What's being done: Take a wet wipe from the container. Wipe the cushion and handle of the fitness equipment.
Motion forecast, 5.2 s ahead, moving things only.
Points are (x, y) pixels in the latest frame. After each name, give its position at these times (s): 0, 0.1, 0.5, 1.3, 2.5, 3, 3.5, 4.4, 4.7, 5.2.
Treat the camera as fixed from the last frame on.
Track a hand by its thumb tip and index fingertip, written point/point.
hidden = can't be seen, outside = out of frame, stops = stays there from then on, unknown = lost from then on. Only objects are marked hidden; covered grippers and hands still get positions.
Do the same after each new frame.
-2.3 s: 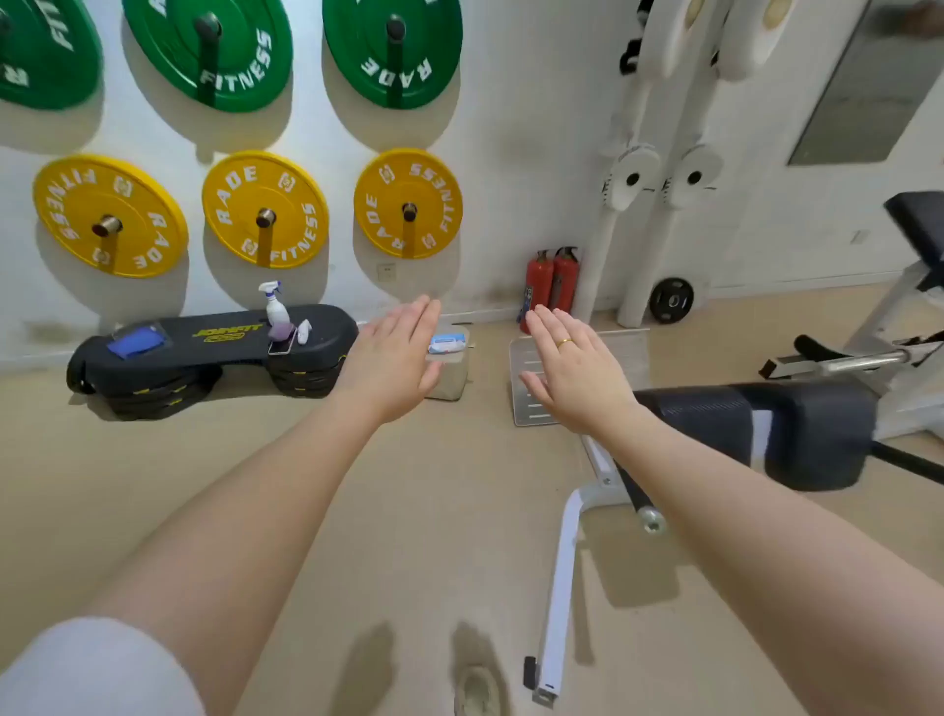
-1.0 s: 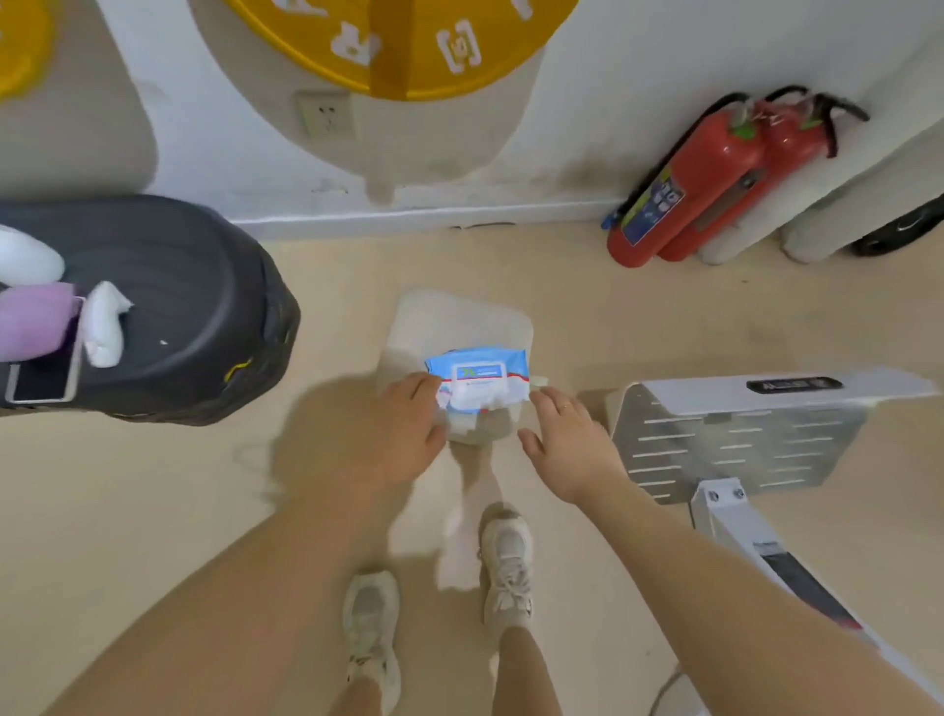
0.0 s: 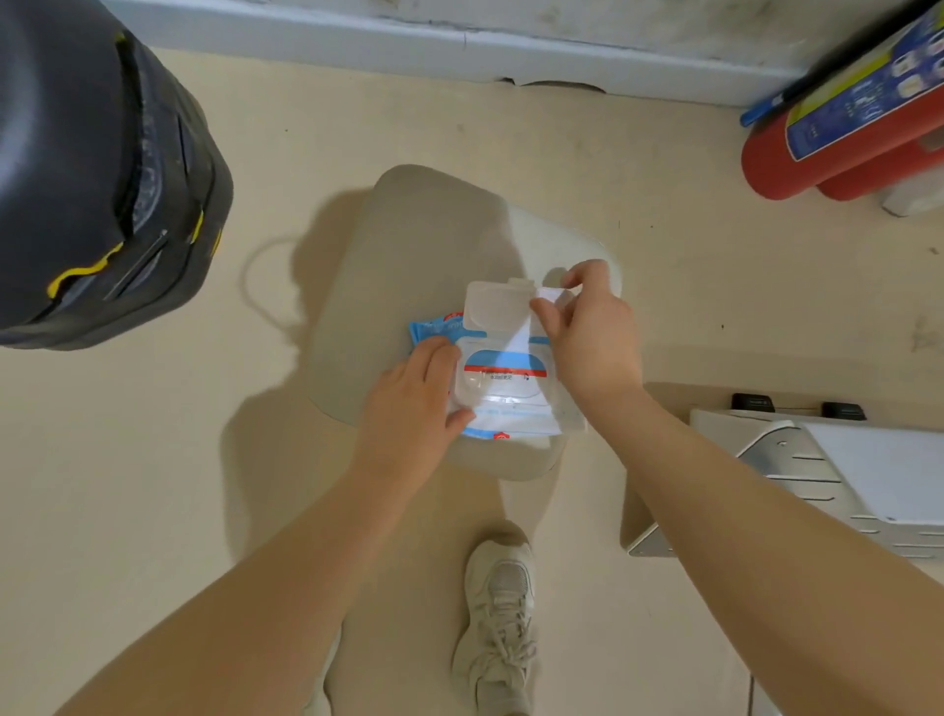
blue and white wet wipe pack with flip lid: (504, 375) (502, 373) (503, 372) (500, 371) (502, 380) (509, 379) (539, 384) (517, 441) stops
white wet wipe: hidden hidden hidden hidden hidden (622, 430) (608, 396) hidden hidden hidden
left hand: (460, 435)/(447, 367) (461, 434)/(456, 358) (460, 437)/(470, 361) (454, 425)/(465, 372) (456, 415)/(469, 362) (449, 405)/(475, 362) (497, 357)/(527, 305) unknown
right hand: (548, 291)/(564, 280) (540, 321)/(553, 291) (522, 386)/(533, 378) (517, 413)/(514, 395) (526, 368)/(518, 381) (664, 376)/(668, 380) (650, 355)/(643, 361) unknown

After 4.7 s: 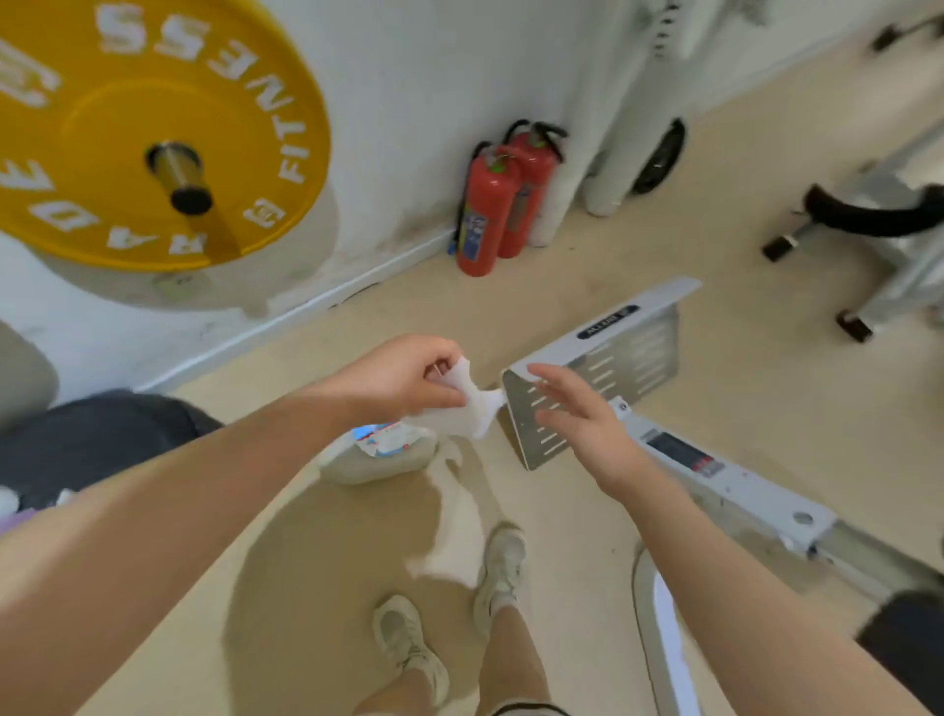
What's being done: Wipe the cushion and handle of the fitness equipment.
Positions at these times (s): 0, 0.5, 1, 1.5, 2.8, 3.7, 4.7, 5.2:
white wet wipe: (462, 403) outside outside outside outside (890, 642) (886, 636) (884, 633)
left hand: (464, 398)/(448, 387) outside outside outside outside outside/(932, 684) outside/(911, 668) outside/(940, 677)
right hand: (533, 410)/(519, 372) outside outside outside outside (900, 622)/(857, 620) (936, 604)/outside (917, 619)/(900, 616)

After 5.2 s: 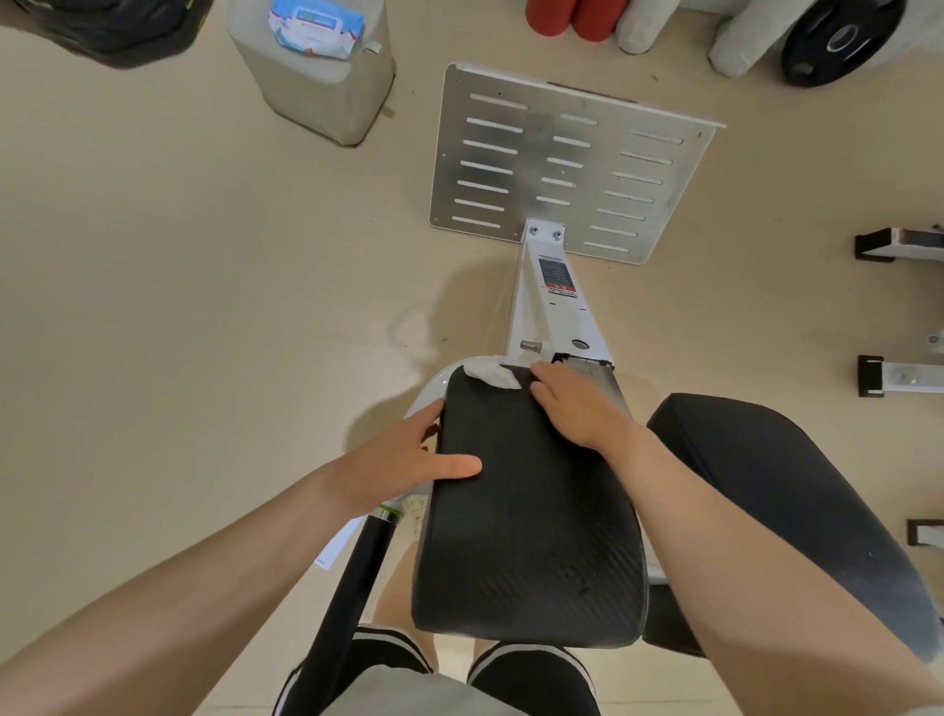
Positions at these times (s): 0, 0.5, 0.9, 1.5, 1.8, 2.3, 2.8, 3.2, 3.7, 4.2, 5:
white wet wipe: (494, 373) (494, 384) (436, 396) (445, 404) (563, 399) (511, 390) (451, 413) (453, 416) (455, 421) (491, 389) (465, 418)
left hand: (487, 461)/(483, 397) (484, 455)/(477, 392) (479, 456)/(466, 395) (479, 450)/(468, 415) (477, 444)/(468, 416) (475, 446)/(468, 419) (478, 459)/(470, 422) (467, 458)/(441, 406) (472, 459)/(461, 406) (478, 470)/(461, 407) (475, 482)/(460, 413)
right hand: (530, 377)/(528, 385) (504, 381)/(487, 380) (460, 396)/(434, 377) (461, 392)/(445, 394) (572, 390)/(562, 396) (523, 384)/(506, 380) (457, 398)/(444, 405) (448, 405)/(436, 413) (458, 408)/(445, 408) (496, 378)/(483, 377) (481, 411)/(460, 404)

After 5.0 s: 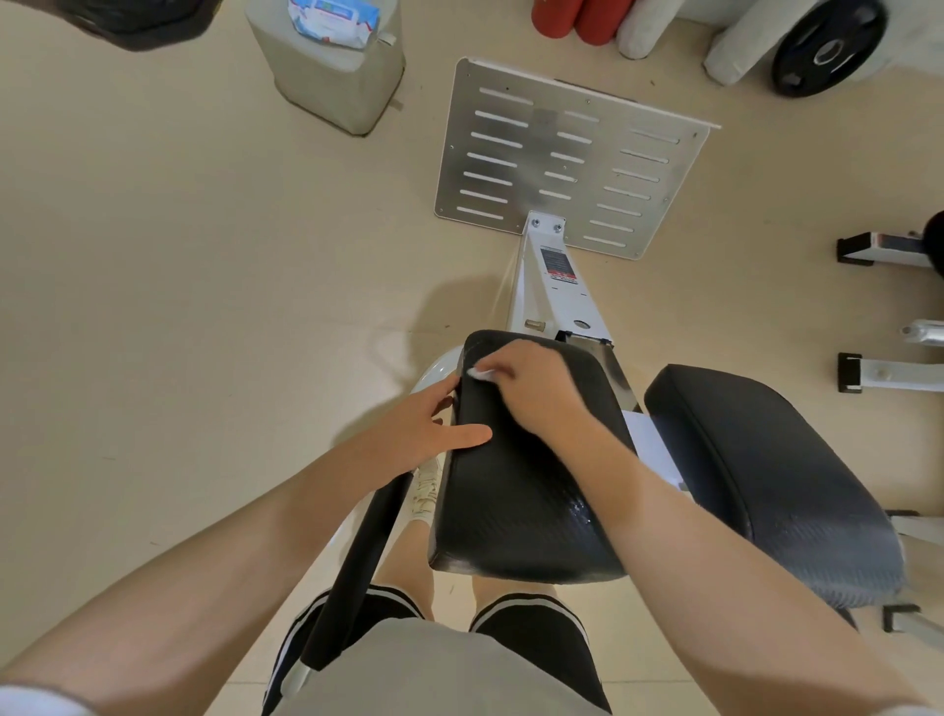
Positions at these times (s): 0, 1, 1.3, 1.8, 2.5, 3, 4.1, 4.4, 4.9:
white wet wipe: (481, 373) (599, 389) (491, 410) (523, 387) (485, 343) (458, 403) (581, 429) (446, 446) (605, 457)
left hand: (493, 425)/(477, 368) (517, 423)/(475, 381) (498, 422)/(438, 392) (496, 464)/(491, 421) (473, 433)/(450, 391) (435, 425)/(434, 405) (473, 468)/(468, 416) (466, 465)/(475, 433) (470, 467)/(483, 432)
right hand: (497, 366)/(476, 361) (629, 396)/(597, 385) (512, 403)/(483, 394) (542, 383)/(514, 383) (508, 336)/(484, 332) (472, 387)/(446, 401) (608, 444)/(579, 426) (459, 457)/(441, 425) (631, 474)/(607, 441)

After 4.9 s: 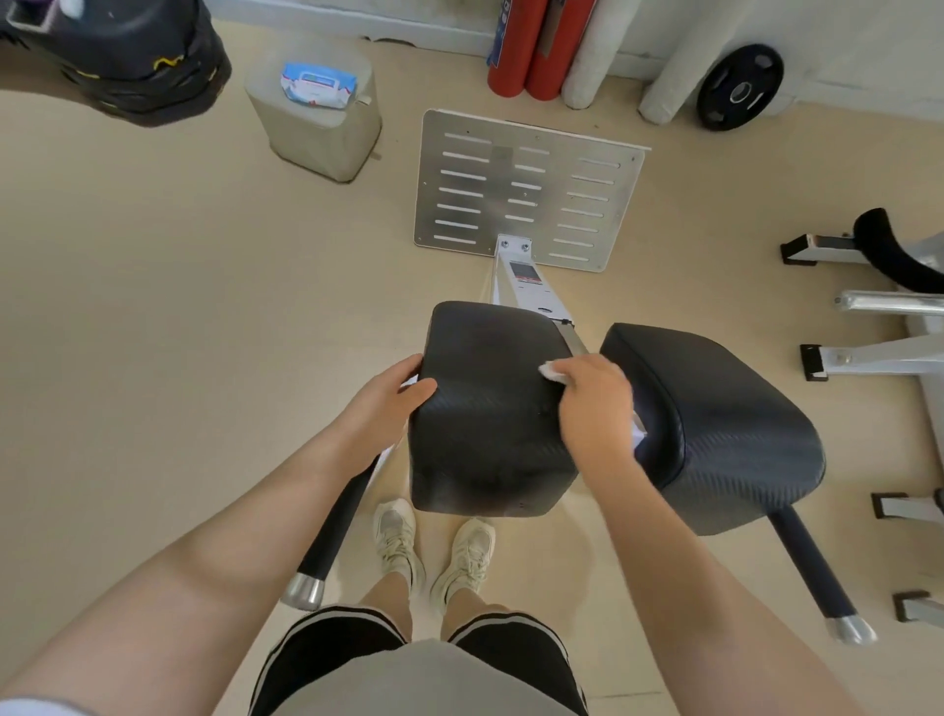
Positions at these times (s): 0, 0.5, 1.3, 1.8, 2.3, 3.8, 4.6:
white wet wipe: (552, 372) (568, 372) (549, 386) (521, 403) (441, 407) (502, 449) (545, 472)
left hand: (433, 374)/(445, 354) (419, 403)/(431, 364) (380, 380)/(416, 378) (384, 376)/(422, 380) (392, 385)/(430, 380) (381, 450)/(422, 421) (382, 461)/(418, 427)
right hand: (573, 380)/(553, 360) (561, 389)/(561, 362) (520, 416)/(540, 372) (477, 455)/(505, 403) (394, 463)/(425, 415) (471, 497)/(492, 447) (502, 501)/(538, 464)

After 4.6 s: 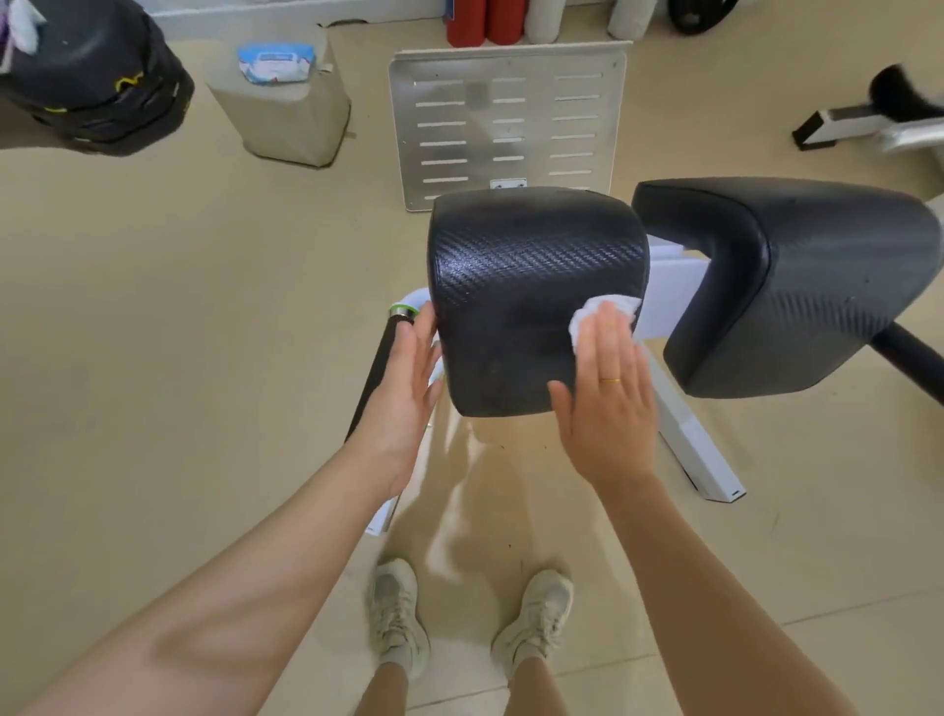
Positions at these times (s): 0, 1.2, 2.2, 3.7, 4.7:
white wet wipe: (602, 319) (556, 318) (583, 332) (572, 387) (547, 364)
left hand: (405, 317)/(441, 288) (434, 390)/(463, 326) (500, 391)/(438, 324) (492, 379)/(432, 332) (491, 383)/(435, 332)
right hand: (557, 367)/(592, 313) (529, 369)/(547, 306) (558, 373)/(580, 321) (547, 412)/(558, 385) (575, 362)/(566, 345)

